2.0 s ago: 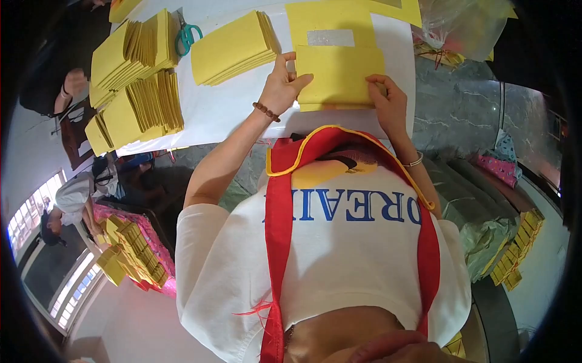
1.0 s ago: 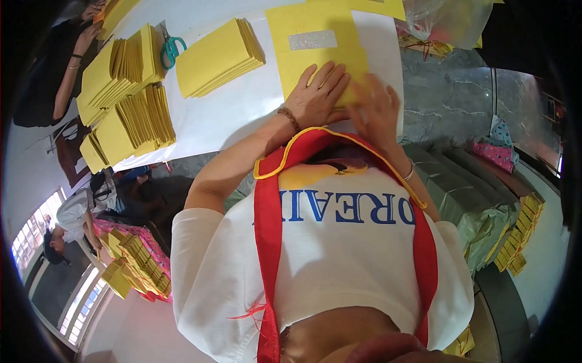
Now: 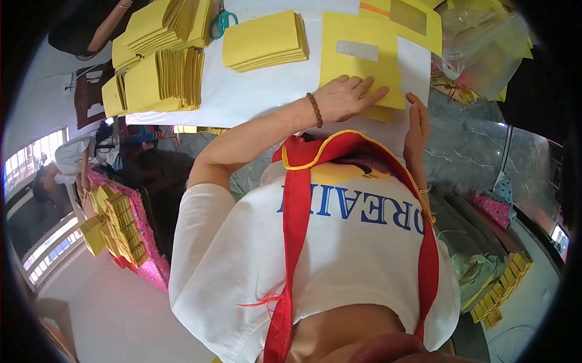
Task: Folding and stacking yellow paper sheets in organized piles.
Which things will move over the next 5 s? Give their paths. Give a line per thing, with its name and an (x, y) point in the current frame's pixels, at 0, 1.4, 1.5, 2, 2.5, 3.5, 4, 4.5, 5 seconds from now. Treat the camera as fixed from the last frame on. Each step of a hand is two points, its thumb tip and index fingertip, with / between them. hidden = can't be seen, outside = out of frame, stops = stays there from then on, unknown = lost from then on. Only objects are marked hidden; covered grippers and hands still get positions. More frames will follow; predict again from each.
yellow paper sheet with silver patch: (363, 84) (265, 39) (266, 39) (260, 38) stops
yellow paper sheet with silver patch: hidden (358, 67) (358, 67) (358, 67) (357, 68) (357, 67) (357, 66) (358, 62) (357, 86)
left hand: (364, 110)/(380, 89) (277, 65)/(274, 45) (277, 63)/(275, 44) (293, 58)/(296, 45) (332, 105)/(338, 96) (332, 101)/(330, 98) (332, 91)/(330, 93) (320, 85)/(333, 70) (317, 105)/(324, 98)
right hand: (412, 106)/(408, 95) (406, 103)/(401, 95) (406, 100)/(402, 91) (403, 100)/(402, 90) (398, 100)/(389, 97) (403, 95)/(384, 96) (395, 100)/(385, 94) (389, 100)/(387, 87) (381, 122)/(382, 108)

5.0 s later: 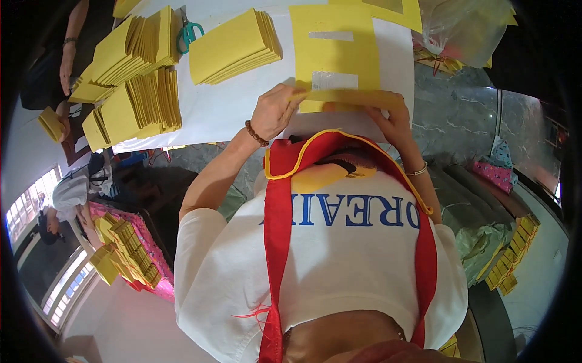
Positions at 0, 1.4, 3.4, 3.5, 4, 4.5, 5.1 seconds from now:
yellow paper sheet with silver patch: (337, 77) (339, 69) (229, 44) (228, 44) (223, 43) stops
left hand: (298, 105)/(304, 97) (351, 86)/(355, 58) (238, 62)/(235, 42) (238, 54)/(235, 39) (317, 110)/(322, 91) (317, 97)/(315, 93) (317, 91)/(316, 91)
right hand: (368, 112)/(367, 97) (364, 80)/(371, 66) (425, 67)/(409, 52) (420, 68)/(404, 57) (364, 93)/(368, 81) (383, 81)/(373, 77) (390, 81)/(374, 78)

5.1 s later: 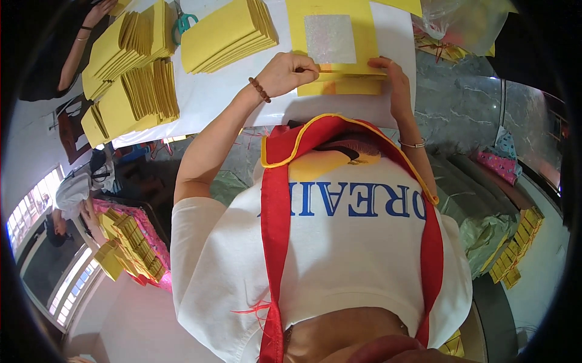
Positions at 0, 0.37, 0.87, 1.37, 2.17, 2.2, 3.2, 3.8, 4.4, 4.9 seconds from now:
yellow paper sheet with silver patch: (331, 40) (332, 39) (331, 62) (334, 54) (333, 51) (334, 51) (343, 33) (219, 29) (223, 36) (221, 31)
left hand: (315, 76)/(314, 76) (314, 82)/(314, 66) (293, 88)/(307, 79) (300, 56)/(291, 64) (330, 72)/(335, 52) (340, 73)/(347, 52) (318, 46)/(333, 23) (215, 49)/(227, 25) (251, 58)/(234, 32) (240, 55)/(227, 24)
right hand: (390, 64)/(374, 62) (373, 69)/(370, 63) (374, 95)/(369, 77) (366, 63)/(368, 50) (362, 58)/(365, 43) (362, 58)/(365, 42) (428, 59)/(400, 41) (360, 49)/(352, 43) (263, 59)/(256, 42) (355, 50)/(354, 36)

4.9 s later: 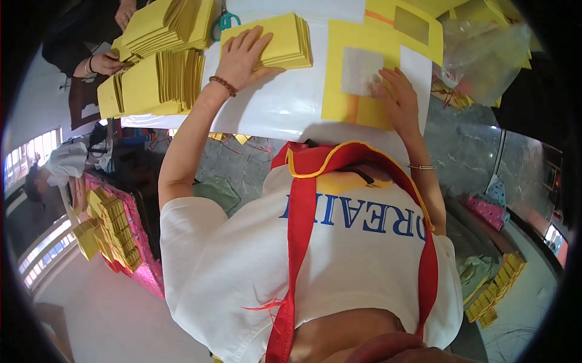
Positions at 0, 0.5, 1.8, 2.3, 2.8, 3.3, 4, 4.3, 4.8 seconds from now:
yellow paper sheet with silver patch: (362, 73) (363, 73) (363, 74) (365, 72) (365, 94) (361, 90) stops
left hand: (274, 67)/(270, 34) (337, 122)/(345, 102) (337, 95)/(334, 98) (323, 94)/(337, 78) (324, 100)/(323, 96) (327, 89)/(316, 63) (368, 105)/(378, 84) (365, 108)/(374, 87) (362, 119)/(373, 95)
right hand: (380, 87)/(382, 74) (389, 105)/(386, 100) (392, 107)/(386, 98) (391, 110)/(390, 100) (387, 118)/(387, 107) (386, 106)/(390, 92) (385, 105)/(389, 91) (384, 111)/(396, 91) (382, 125)/(381, 106)

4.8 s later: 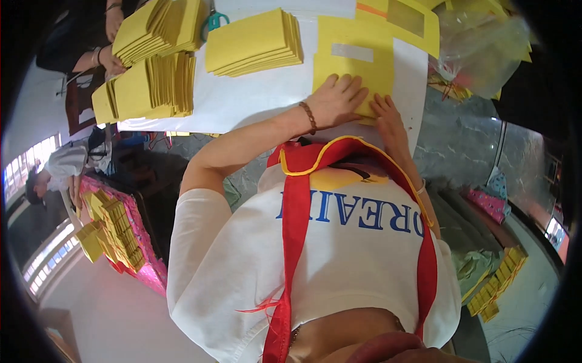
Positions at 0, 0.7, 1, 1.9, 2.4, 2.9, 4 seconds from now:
yellow paper sheet with silver patch: (353, 83) (246, 33) (249, 34) hidden hidden hidden hidden
stack of folded yellow papers: (253, 44) (253, 44) (253, 44) (256, 45) (255, 42) (257, 43) (264, 62)
left hand: (355, 115)/(365, 90) (240, 50)/(252, 28) (247, 57)/(253, 32) (245, 46)/(232, 26) (228, 39)/(238, 42) (238, 49)/(244, 41) (259, 95)/(238, 63)
right hand: (375, 121)/(374, 102) (413, 101)/(395, 88) (402, 98)/(388, 90) (277, 38)/(280, 31) (279, 36)/(283, 27) (290, 39)/(313, 15) (298, 74)/(285, 27)

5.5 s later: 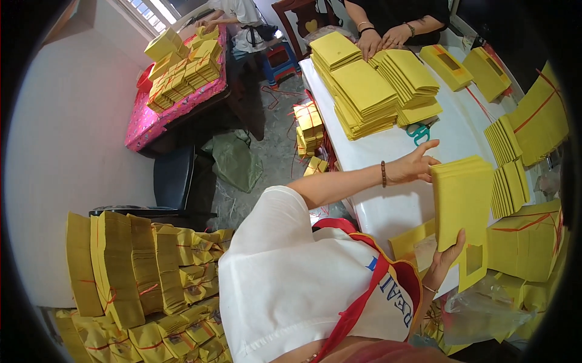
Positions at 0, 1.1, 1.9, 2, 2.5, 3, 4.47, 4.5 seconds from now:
stack of folded yellow papers: (462, 200) (462, 206) (434, 224) (436, 230) (448, 249) (441, 246) (436, 241) (436, 241)
left hand: (432, 181)/(441, 151) (452, 209)/(448, 166) (438, 224)/(444, 187) (440, 225)/(447, 191) (444, 235)/(454, 214) (442, 235)/(455, 219) (438, 248)/(447, 212) (438, 248)/(447, 211)
right hand: (460, 230)/(462, 218) (453, 232)/(450, 214) (442, 238)/(442, 230) (444, 240)/(443, 231) unknown

